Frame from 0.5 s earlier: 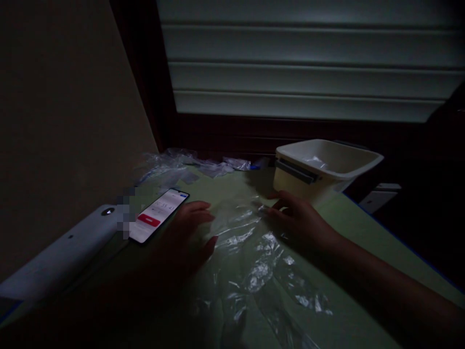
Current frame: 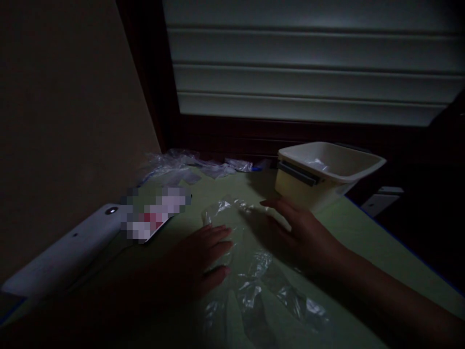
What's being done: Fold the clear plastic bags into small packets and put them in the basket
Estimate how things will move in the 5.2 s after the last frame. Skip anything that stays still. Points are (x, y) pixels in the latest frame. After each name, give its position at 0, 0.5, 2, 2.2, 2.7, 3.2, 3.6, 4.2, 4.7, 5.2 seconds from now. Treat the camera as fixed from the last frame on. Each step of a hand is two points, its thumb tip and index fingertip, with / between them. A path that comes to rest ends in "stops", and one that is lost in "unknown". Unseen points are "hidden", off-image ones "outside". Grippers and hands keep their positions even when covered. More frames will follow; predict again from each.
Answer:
clear plastic bag: (248, 257) (238, 243) (249, 242) (249, 244) (248, 248) (243, 251) (243, 246) (247, 252) (249, 249) (250, 246)
left hand: (223, 270)/(235, 248) (221, 262)/(221, 230) (213, 274)/(235, 263) (223, 264)/(231, 262) (225, 258)/(226, 267) (221, 254)/(218, 263) (224, 260)/(218, 273) (226, 277)/(218, 277) (227, 277)/(217, 276) (227, 287)/(217, 287)
right hand: (266, 219)/(255, 208) (250, 264)/(246, 225) (245, 278)/(241, 290) (248, 262)/(244, 274) (244, 259)/(239, 255) (252, 261)/(240, 255) (239, 279)/(232, 278) (249, 268)/(243, 267) (242, 324)/(247, 322) (248, 291)/(245, 308)

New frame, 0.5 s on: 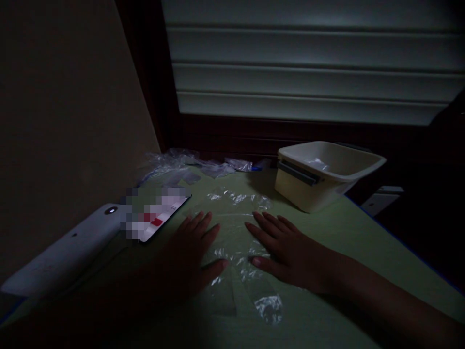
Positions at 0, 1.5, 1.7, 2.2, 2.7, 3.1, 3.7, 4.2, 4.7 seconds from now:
clear plastic bag: (238, 242) (249, 242) (248, 244) (248, 247) (243, 251) (243, 245) (246, 251) (249, 249) (250, 246)
left hand: (221, 262)/(221, 230) (213, 273)/(235, 263) (223, 264)/(231, 262) (225, 258)/(226, 267) (221, 254)/(218, 262) (223, 260)/(218, 273) (226, 276)/(218, 277) (227, 277)/(217, 276) (227, 287)/(217, 287)
right hand: (250, 264)/(246, 225) (245, 278)/(240, 290) (247, 262)/(244, 274) (244, 259)/(238, 255) (251, 261)/(239, 255) (239, 279)/(232, 277) (249, 268)/(243, 267) (241, 324)/(247, 321) (248, 291)/(245, 307)

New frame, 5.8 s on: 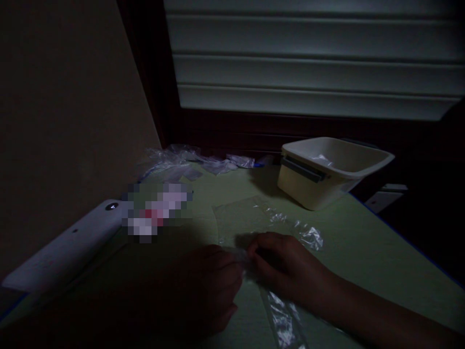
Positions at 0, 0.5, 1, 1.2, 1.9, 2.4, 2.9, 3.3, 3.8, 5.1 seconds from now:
clear plastic bag: (254, 250) (251, 248) (255, 246) (257, 246) (256, 260) (256, 261) (256, 255) stops
left hand: (234, 302)/(233, 294) (235, 302)/(233, 292) (236, 295)/(223, 292) (237, 291)/(228, 291) (234, 286)/(223, 280) (231, 289)/(221, 283) (223, 280)/(217, 286) (224, 285)/(218, 287) (224, 285)/(217, 285) (234, 300)/(216, 294)
right hand: (256, 258)/(250, 266) (257, 256)/(254, 268) (246, 278)/(246, 270) (245, 283)/(237, 260) (254, 261)/(247, 260) (251, 280)/(244, 271) outside/(239, 289) (235, 342)/(243, 325) (242, 305)/(245, 314) (264, 283)/(263, 298)

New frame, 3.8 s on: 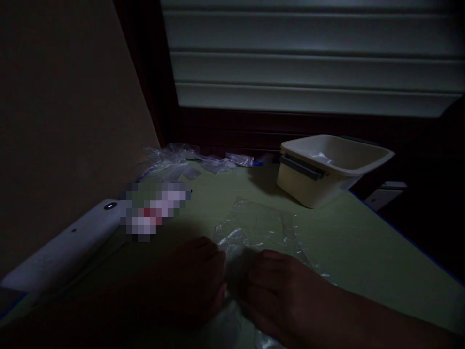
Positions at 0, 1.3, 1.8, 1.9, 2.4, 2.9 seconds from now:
left hand: (224, 284)/(216, 283) (233, 298)/(215, 292) (228, 293)/(218, 289) (227, 295)/(214, 293) (231, 290)/(218, 288) (233, 296)/(222, 291)
right hand: (241, 303)/(244, 312) (263, 281)/(262, 296) (255, 345)/outside (253, 347)/outside (251, 302)/(250, 307) (245, 297)/(248, 295)

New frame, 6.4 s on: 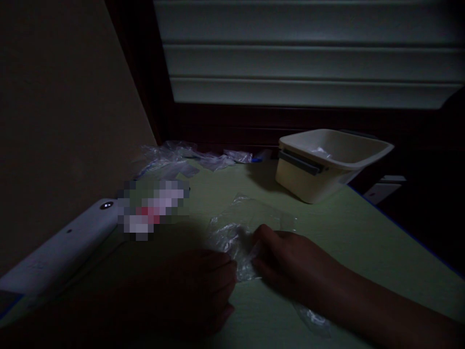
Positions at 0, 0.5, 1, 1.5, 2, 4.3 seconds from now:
right hand: (262, 259)/(255, 252) (260, 257)/(256, 250) (254, 267)/(247, 265) unknown

